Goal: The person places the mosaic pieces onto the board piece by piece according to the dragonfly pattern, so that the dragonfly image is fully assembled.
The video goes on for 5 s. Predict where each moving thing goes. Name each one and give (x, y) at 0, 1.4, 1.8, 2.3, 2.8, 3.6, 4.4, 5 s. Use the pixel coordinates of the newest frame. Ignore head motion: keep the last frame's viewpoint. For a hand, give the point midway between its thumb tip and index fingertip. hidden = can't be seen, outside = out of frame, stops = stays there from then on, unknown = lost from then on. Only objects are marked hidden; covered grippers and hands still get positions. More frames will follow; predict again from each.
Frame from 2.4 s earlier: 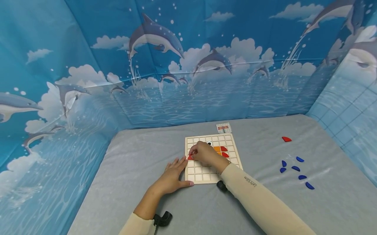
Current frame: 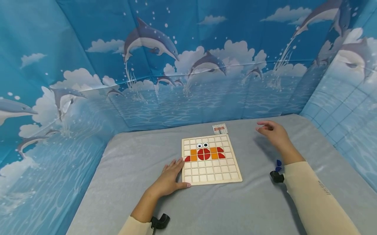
red quarter-circle piece: hidden (280, 138) (280, 138) (279, 138) (276, 137) (240, 134) (206, 142) (189, 149)
right hand: (261, 124) (287, 139) (288, 140) (285, 140) (280, 137) (244, 133) (213, 140) (196, 147)

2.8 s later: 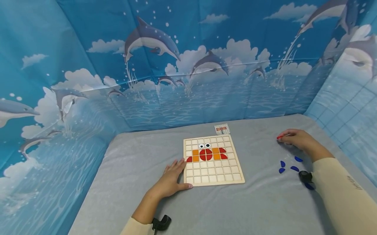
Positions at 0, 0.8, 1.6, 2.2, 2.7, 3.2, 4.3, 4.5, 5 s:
red quarter-circle piece: (280, 138) (242, 134) (208, 143) (190, 149) (188, 152) stops
right hand: (284, 138) (246, 134) (215, 141) (197, 148) (195, 150) (194, 151) (198, 139) (206, 135) (236, 136)

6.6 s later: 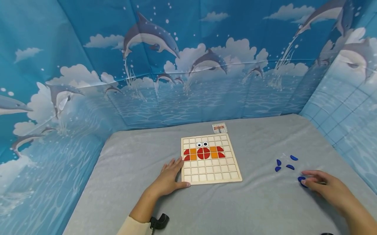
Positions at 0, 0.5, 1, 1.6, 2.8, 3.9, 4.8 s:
blue half-circle piece: (304, 185) (304, 185) (302, 181) (304, 176) (234, 163) (203, 162) (203, 163)
right hand: (308, 174) (307, 178) (306, 183) (308, 175) (238, 162) (208, 160) (208, 162)

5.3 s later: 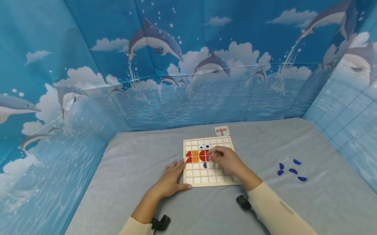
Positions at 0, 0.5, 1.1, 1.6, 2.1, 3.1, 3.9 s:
blue half-circle piece: (302, 179) (302, 179) hidden hidden hidden (303, 178) (280, 165)
right hand: (215, 156) (239, 147) (273, 155) (285, 161) (297, 169) (306, 179) (282, 165)

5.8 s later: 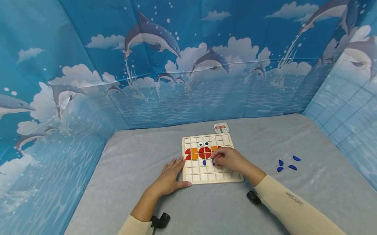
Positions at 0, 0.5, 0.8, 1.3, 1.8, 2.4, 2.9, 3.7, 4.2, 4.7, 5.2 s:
right hand: (218, 160) (214, 160) (214, 161) (214, 162) (216, 155) (234, 150) (256, 153) (285, 163) (287, 168) (286, 171) (287, 171)

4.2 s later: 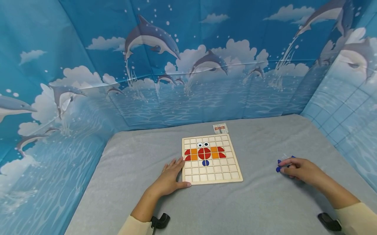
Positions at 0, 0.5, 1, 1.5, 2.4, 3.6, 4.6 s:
blue half-circle piece: (279, 170) (279, 170) (278, 169) (268, 163) (247, 159) (208, 164) (204, 170)
right hand: (286, 168) (285, 170) (286, 171) (274, 162) (250, 158) (213, 165) (210, 168)

